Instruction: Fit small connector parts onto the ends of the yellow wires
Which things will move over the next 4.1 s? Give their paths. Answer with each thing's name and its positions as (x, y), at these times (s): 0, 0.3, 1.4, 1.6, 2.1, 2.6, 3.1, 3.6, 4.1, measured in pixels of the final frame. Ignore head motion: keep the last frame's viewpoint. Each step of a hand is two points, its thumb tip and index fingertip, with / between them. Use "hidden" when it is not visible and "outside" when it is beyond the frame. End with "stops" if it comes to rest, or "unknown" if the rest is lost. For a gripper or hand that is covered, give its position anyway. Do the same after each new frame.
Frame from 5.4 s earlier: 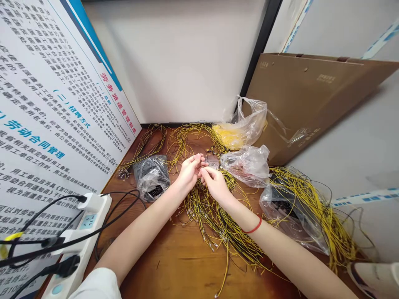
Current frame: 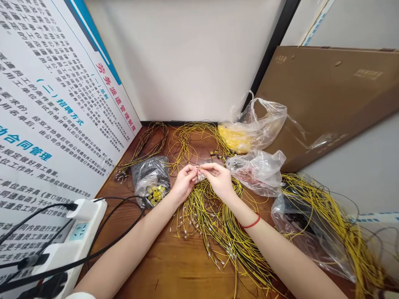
small black connector: hidden hidden hidden hidden hidden hidden hidden (294, 212) (204, 170)
left hand: (200, 169)/(196, 174) (201, 170)/(197, 174) (205, 175)/(201, 176) (205, 175)/(201, 176) (202, 171)/(200, 172) stops
right hand: (200, 171)/(201, 169) (201, 171)/(202, 169) (201, 174)/(202, 173) (201, 175)/(202, 174) (265, 193)/(257, 195) (290, 216)/(291, 218) (293, 212)/(287, 210) (305, 215)/(295, 210) (205, 173)/(203, 171)

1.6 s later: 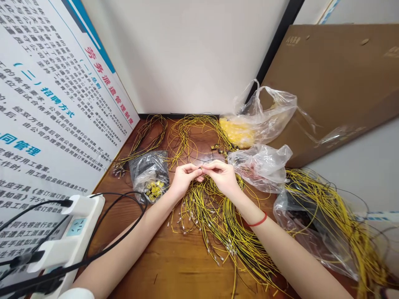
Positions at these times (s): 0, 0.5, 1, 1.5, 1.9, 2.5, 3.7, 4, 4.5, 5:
small black connector: hidden hidden hidden hidden (299, 210) (204, 166) stops
right hand: (201, 170)/(202, 170) (268, 190)/(260, 192) (294, 213)/(295, 215) (297, 210)/(291, 207) (310, 213)/(299, 207) (205, 169)/(204, 166) (198, 165)/(200, 165) stops

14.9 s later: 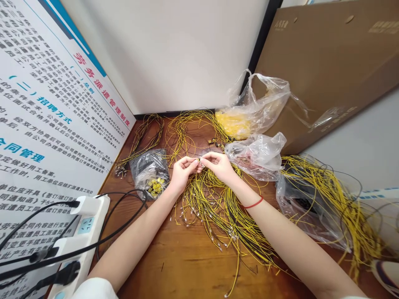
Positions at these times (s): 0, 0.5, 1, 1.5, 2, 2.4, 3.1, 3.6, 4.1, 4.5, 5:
thin yellow wire: (198, 160) (197, 160) (198, 161) (199, 157) (197, 159) (196, 159) (195, 158) (194, 159) (195, 158) (196, 158) (197, 151)
small black connector: (200, 158) (200, 157) (200, 160) (203, 155) (204, 162) (203, 159) (197, 156) (196, 158) (198, 158) (199, 156) (203, 147)
left hand: (200, 162)/(197, 162) (200, 161)/(197, 161) (201, 163)/(197, 165) (200, 157)/(196, 157) (197, 158)/(194, 158) (197, 158)/(194, 159) (199, 160)/(195, 159) (200, 161)/(195, 163) (198, 159)/(195, 160) (198, 159)/(195, 159) (203, 158)/(202, 151)
right hand: (199, 161)/(199, 161) (199, 160)/(200, 161) (198, 161)/(198, 163) (202, 156)/(202, 157) (205, 153)/(204, 154) (204, 159)/(202, 163) (196, 157)/(197, 159) (195, 159)/(197, 161) (197, 158)/(198, 158) (199, 156)/(198, 156) (203, 150)/(200, 145)

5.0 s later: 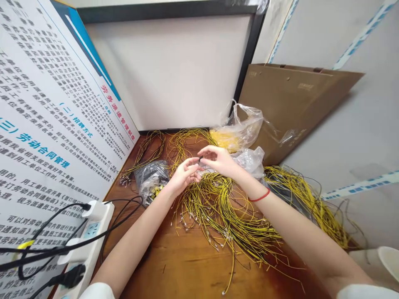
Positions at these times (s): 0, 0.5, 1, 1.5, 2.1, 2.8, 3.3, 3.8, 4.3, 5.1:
thin yellow wire: (196, 160) (226, 110) (211, 93) (196, 132) hidden hidden hidden hidden hidden hidden
small black connector: (200, 157) (288, 60) outside hidden hidden hidden hidden hidden hidden hidden
left hand: (200, 165)/(199, 161) (182, 152)/(182, 159) (162, 108)/(166, 115) (179, 136)/(179, 136) (210, 153)/(216, 149) (240, 230)/(240, 233) (235, 224)/(238, 229) stops
right hand: (200, 159)/(198, 156) (286, 66)/(284, 60) outside (218, 145)/(214, 145) (210, 146)/(206, 147) (197, 168)/(194, 170) (219, 149)/(218, 147) (221, 148)/(219, 146) (219, 147)/(219, 145) (222, 148)/(220, 149)

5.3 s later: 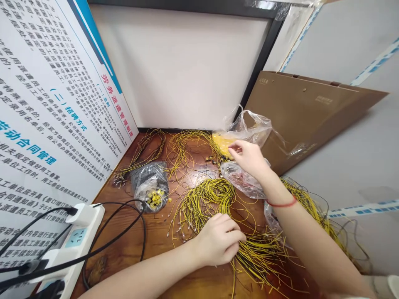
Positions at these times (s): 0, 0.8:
left hand: (237, 238)/(243, 240) (209, 158)/(209, 159)
right hand: (232, 151)/(229, 151) (275, 215)/(273, 220)

